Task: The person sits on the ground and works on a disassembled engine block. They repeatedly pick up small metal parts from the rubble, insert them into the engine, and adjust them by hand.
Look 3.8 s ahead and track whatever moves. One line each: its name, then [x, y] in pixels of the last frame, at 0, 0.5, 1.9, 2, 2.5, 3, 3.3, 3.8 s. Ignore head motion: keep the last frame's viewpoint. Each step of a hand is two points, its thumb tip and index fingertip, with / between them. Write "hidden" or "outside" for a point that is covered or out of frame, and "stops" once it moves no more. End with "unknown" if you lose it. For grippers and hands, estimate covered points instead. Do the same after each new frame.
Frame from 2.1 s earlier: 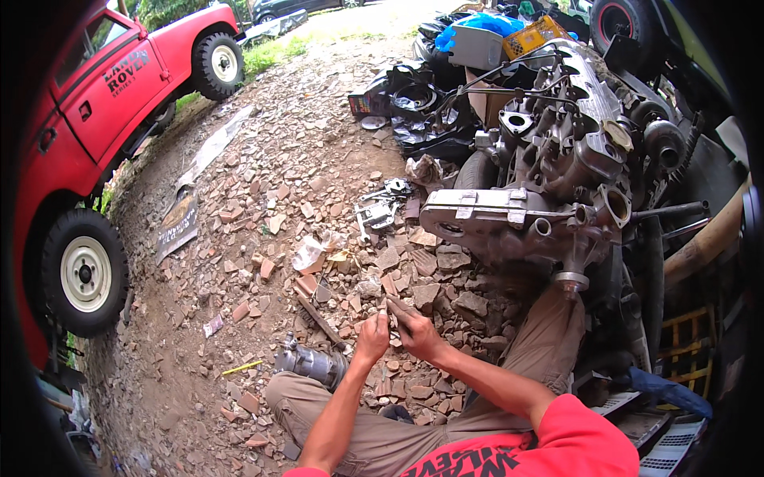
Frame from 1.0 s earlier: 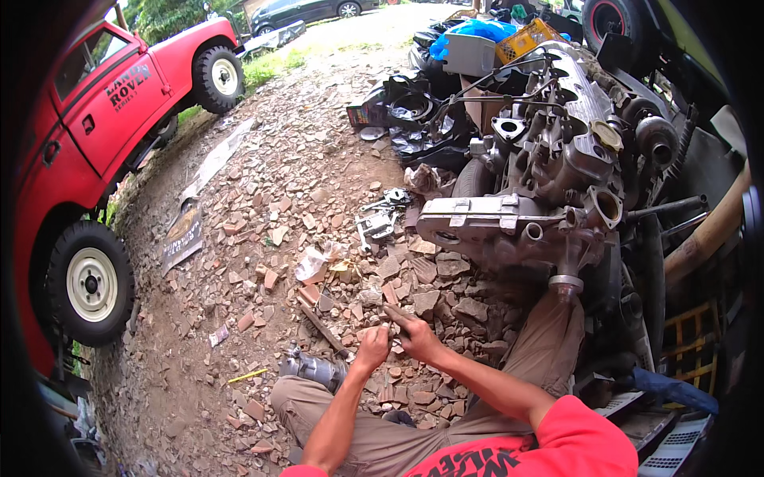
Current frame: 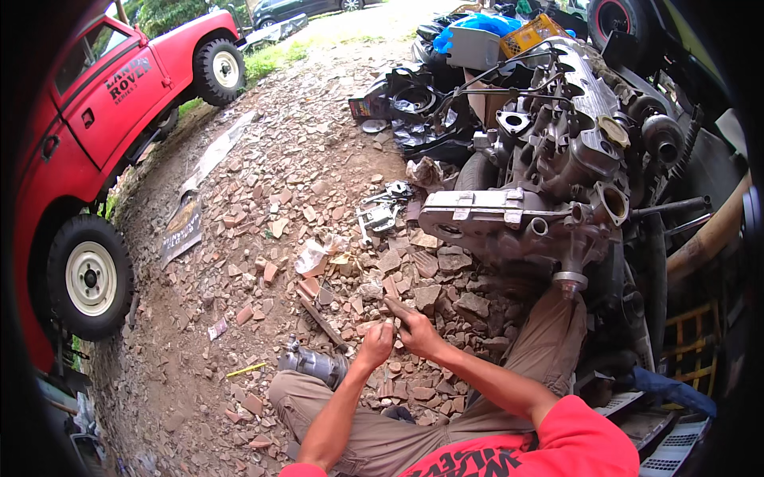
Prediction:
long metal bolt: [393, 320] [394, 319] [392, 310] [394, 305] [393, 304] [388, 313] [378, 313] [380, 315]
left hand: [386, 328]/[387, 328] [387, 328]/[388, 327] [382, 316]/[386, 335] [386, 315]/[395, 327] [390, 316]/[390, 312] [387, 320]/[387, 319] [380, 317]/[382, 320] [384, 319]/[383, 326]
right hand: [402, 329]/[386, 302] [401, 334]/[387, 306] [404, 294]/[405, 275] [406, 291]/[407, 271] [414, 283]/[420, 263] [403, 317]/[386, 299] [400, 328]/[381, 299] [400, 330]/[390, 295]

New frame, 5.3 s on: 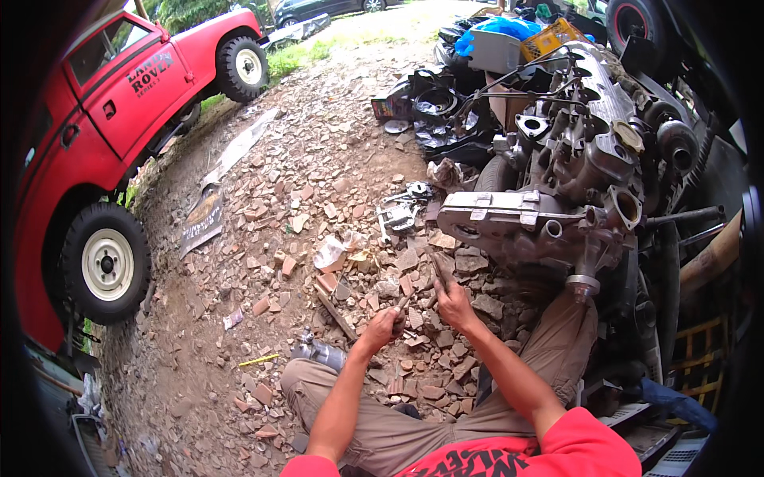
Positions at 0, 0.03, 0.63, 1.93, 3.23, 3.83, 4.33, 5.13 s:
long metal bolt: [403, 306] [404, 306] [411, 301] [389, 318] [412, 301] [401, 303] [399, 300] [394, 299]
left hand: [398, 309]/[398, 324] [399, 312]/[398, 325] [408, 309]/[407, 313] [402, 318]/[402, 324] [404, 311]/[403, 309] [402, 310]/[402, 316] [397, 303]/[397, 316] [392, 303]/[393, 317]
right hand: [437, 286]/[437, 256] [433, 287]/[432, 258] [431, 300]/[420, 274] [416, 325]/[397, 301] [428, 299]/[421, 273] [421, 322]/[404, 294] [420, 322]/[401, 293] [417, 326]/[398, 297]

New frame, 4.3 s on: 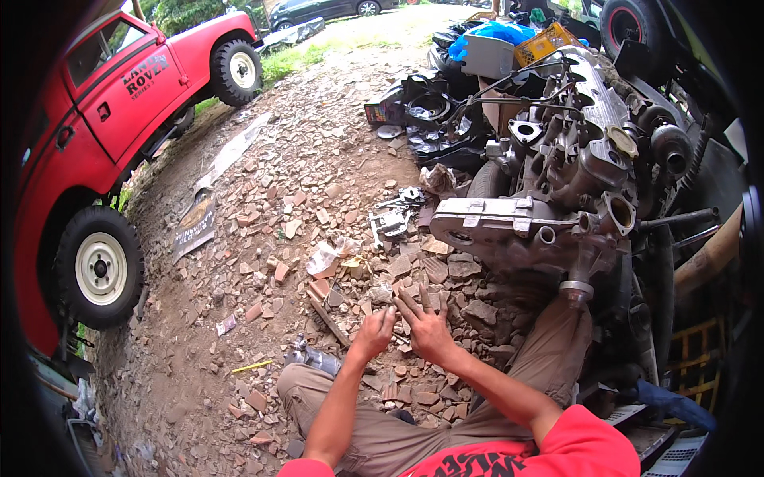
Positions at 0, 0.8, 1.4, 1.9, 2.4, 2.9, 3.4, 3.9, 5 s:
left hand: [390, 310]/[390, 322] [385, 310]/[387, 323] [387, 314]/[388, 329] [382, 315]/[387, 327] [399, 322]/[396, 317] [393, 310]/[391, 306] [394, 312]/[393, 315] [393, 314]/[391, 323] [404, 318]/[401, 316]
right hand: [414, 328]/[394, 300] [411, 332]/[391, 303] [411, 333]/[394, 304] [409, 326]/[392, 308] [420, 323]/[397, 305] [415, 324]/[395, 297] [418, 328]/[400, 293] [411, 330]/[403, 291] [419, 302]/[425, 276]

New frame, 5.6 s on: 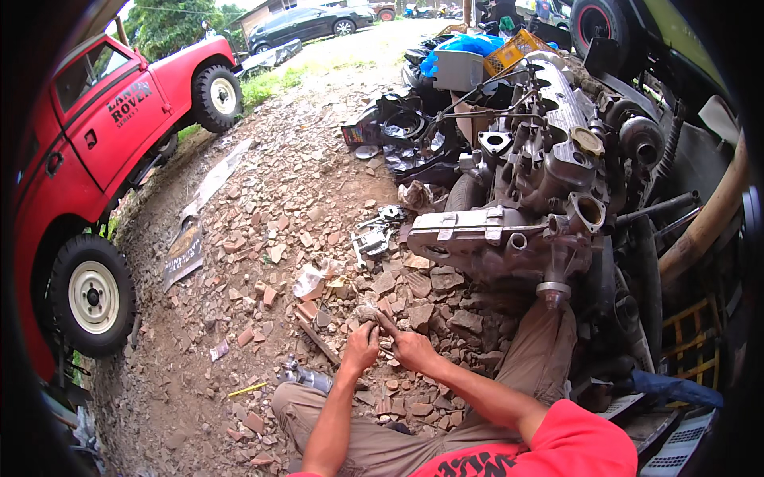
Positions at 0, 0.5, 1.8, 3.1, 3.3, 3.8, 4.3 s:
long metal bolt: [375, 323] [385, 331] [366, 307] [396, 334] [392, 328] stops
left hand: [375, 330]/[375, 326] [382, 337]/[381, 331] [360, 315]/[364, 324] [392, 339]/[393, 337] [395, 337]/[396, 330] [388, 330]/[386, 325] [395, 334]/[392, 323]
right hand: [397, 347]/[382, 314] [398, 345]/[387, 311] [407, 318]/[397, 288] [401, 318]/[399, 304] [394, 324]/[391, 311] [399, 312]/[397, 296] [396, 321]/[395, 305]

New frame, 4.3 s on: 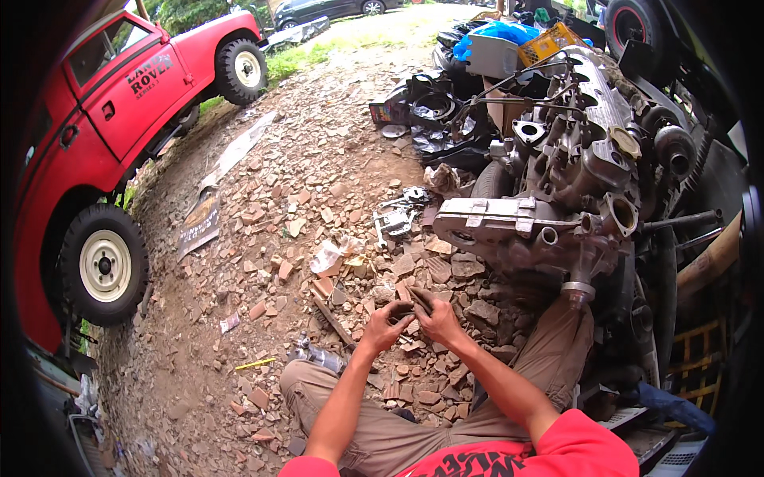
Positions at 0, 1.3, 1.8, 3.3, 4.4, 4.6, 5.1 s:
long metal bolt: [405, 314] [406, 273] [425, 272] [499, 306] [607, 296] [592, 298] [580, 286]
left hand: [413, 319]/[411, 307] [395, 272]/[401, 270] [406, 267]/[413, 260] [482, 289]/[487, 290] [568, 240]/[564, 202] [564, 232]/[552, 219] [560, 224]/[548, 209]
right hand: [416, 305]/[415, 289] [451, 273]/[442, 260] [457, 276]/[445, 259] [506, 333]/[511, 315] [606, 317]/[606, 310] [590, 315]/[589, 308] [573, 301]/[572, 293]

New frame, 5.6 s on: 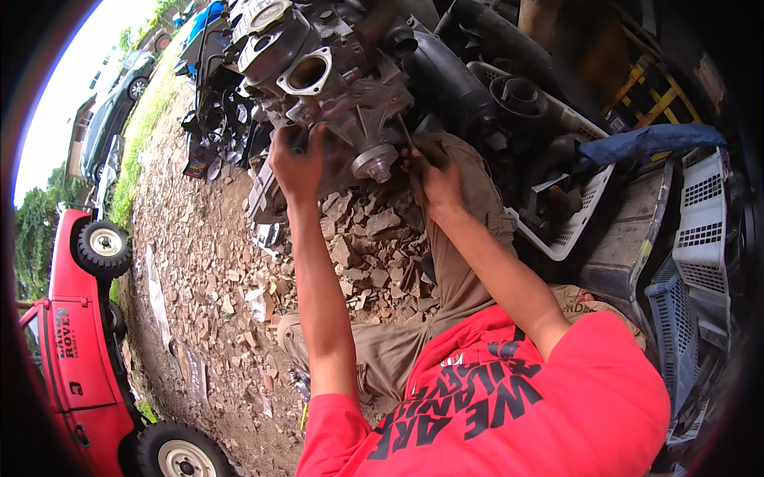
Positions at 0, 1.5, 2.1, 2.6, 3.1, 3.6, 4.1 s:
left hand: [321, 125]/[301, 130] [308, 134]/[293, 129] [313, 132]/[295, 136] [312, 130]/[293, 127] [323, 133]/[297, 135] [324, 131]/[299, 136] [327, 129]/[301, 131]
right hand: [412, 152]/[408, 146] [406, 146]/[400, 143] [405, 148]/[400, 145] [405, 149]/[401, 146] [412, 151]/[407, 158] [411, 163]/[413, 162] [434, 152]/[423, 152]

